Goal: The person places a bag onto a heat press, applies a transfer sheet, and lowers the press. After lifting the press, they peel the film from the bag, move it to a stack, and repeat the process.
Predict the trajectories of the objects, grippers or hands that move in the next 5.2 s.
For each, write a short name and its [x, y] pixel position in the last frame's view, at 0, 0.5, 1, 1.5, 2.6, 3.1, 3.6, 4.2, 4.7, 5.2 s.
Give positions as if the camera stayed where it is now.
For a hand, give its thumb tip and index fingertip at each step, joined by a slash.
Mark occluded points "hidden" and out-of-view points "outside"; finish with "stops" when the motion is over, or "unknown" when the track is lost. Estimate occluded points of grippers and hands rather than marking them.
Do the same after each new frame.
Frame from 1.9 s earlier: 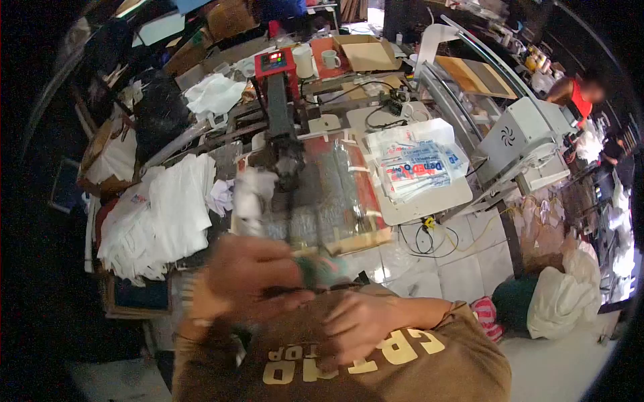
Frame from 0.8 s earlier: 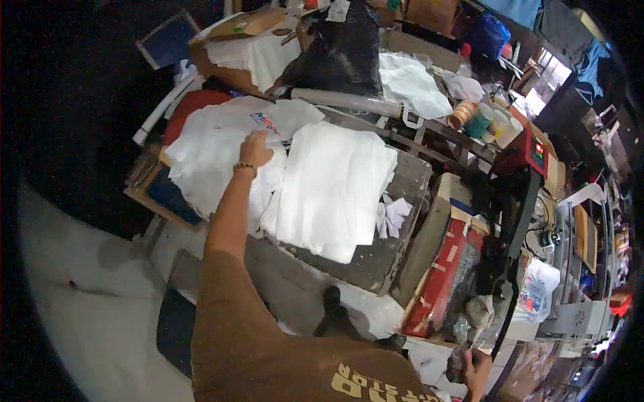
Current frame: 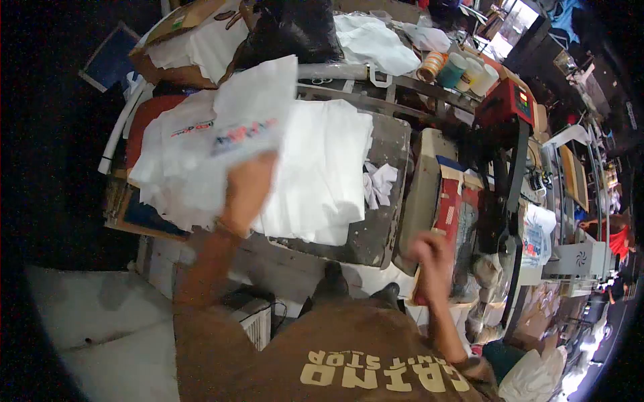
white tote bag with DepED logo: [247, 131] [317, 201] [319, 207] [323, 210] stops
translucent transfer film: [245, 135] [315, 200] [319, 204] [321, 208] [319, 209] [320, 209] [324, 209] [320, 209] [322, 214] [322, 214]
left hand: [264, 163]/[267, 159] [289, 195]/[279, 184] [295, 203]/[289, 182] [290, 192]/[289, 184] [344, 214]/[341, 211] [347, 213]/[343, 212] [303, 192]/[300, 179] [287, 197]/[285, 194] [288, 197]/[281, 188] [295, 212]/[298, 208]
right hand: [419, 244]/[419, 232] [352, 219]/[353, 210] [358, 223]/[359, 214] [360, 226]/[361, 217] [360, 227]/[357, 217] [360, 224]/[358, 216] [361, 224]/[360, 215] [364, 198]/[359, 199] [365, 207]/[360, 206] [365, 207]/[361, 205]

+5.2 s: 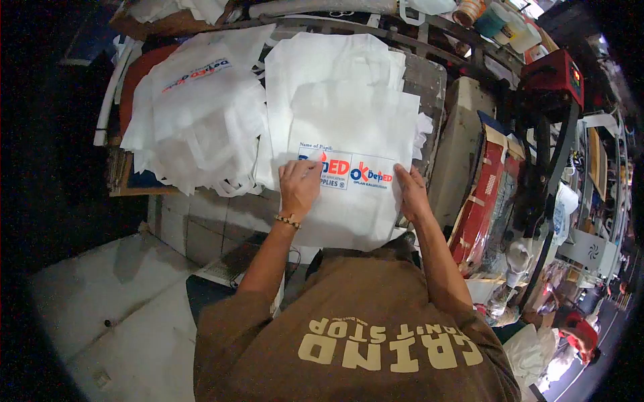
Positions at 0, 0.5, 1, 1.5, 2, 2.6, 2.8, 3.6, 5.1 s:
heat press upper platen with handle: [508, 203] [508, 203] [508, 203] [508, 203] [508, 203] [508, 203] [508, 203] [508, 203] [535, 222]
white tote bag with DepED logo: [350, 168] [350, 165] [348, 165] [346, 162] [343, 158] [581, 302] [540, 355] [453, 349] hidden
translucent transfer film: [347, 171] [348, 170] [357, 190] [370, 197] [374, 255] [426, 265] hidden hidden hidden
left hand: [316, 168]/[319, 163] [329, 188]/[331, 184] [347, 213]/[351, 210] [371, 241]/[372, 237] [338, 279]/[340, 275] [414, 284]/[423, 257] [459, 296]/[473, 276] [499, 291]/[499, 271] [613, 258]/[612, 226]
right hand: [398, 164]/[392, 159] [399, 162]/[393, 158] [397, 158]/[391, 154] [399, 153]/[391, 150] [388, 144]/[387, 137] [578, 350]/[588, 343] [541, 392]/[548, 388] [466, 347]/[467, 348] unknown

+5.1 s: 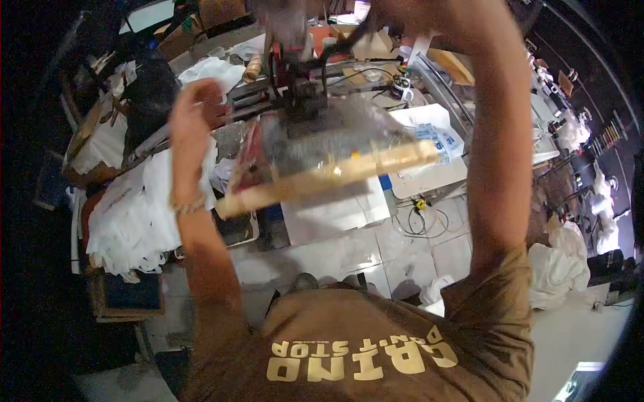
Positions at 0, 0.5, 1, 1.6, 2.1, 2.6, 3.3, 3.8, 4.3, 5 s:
heat press upper platen with handle: [327, 151] [349, 68] [304, 69] [307, 63] stops
white tote bag with DepED logo: [117, 202] [117, 202] [112, 206] [136, 187] [192, 207] [191, 208] stops
left hand: [215, 84]/[217, 80] [190, 244]/[187, 241] [130, 210]/[122, 202] [145, 204]/[142, 198] [184, 214]/[179, 210] [184, 218]/[175, 206] [177, 221]/[176, 219] [172, 221]/[168, 216] [203, 208]/[201, 205] [201, 203]/[202, 206]

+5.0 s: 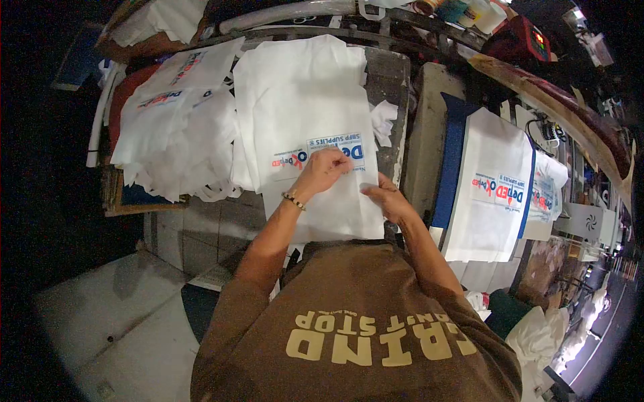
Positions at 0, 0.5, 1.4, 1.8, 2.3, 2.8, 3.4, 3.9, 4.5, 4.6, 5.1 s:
white tote bag with DepED logo: [320, 161] [321, 157] [321, 159] [320, 162] [318, 163] [320, 164] [502, 218] [504, 214] [493, 191] stops
white tote bag with DepED logo: [489, 187] [489, 187] [489, 187] [489, 187] [489, 187] [489, 187] [466, 176] [445, 167] [296, 125] [301, 121] [303, 125]
left hand: [349, 161]/[345, 161] [347, 147]/[347, 123] [355, 142]/[360, 128] [354, 139]/[354, 133] [344, 157]/[346, 154] [323, 156]/[315, 138] [420, 150]/[418, 150] [446, 170]/[437, 153] [246, 125]/[227, 122] [253, 116]/[227, 109] unknown
right hand: [363, 187]/[358, 173] [365, 160]/[361, 150] [369, 139]/[366, 135] [369, 136]/[367, 138] [367, 139]/[366, 139] [361, 145]/[363, 142] [532, 269]/[554, 251] [533, 227]/[535, 212] [522, 192]/[537, 176] [560, 247]/[558, 234] unknown

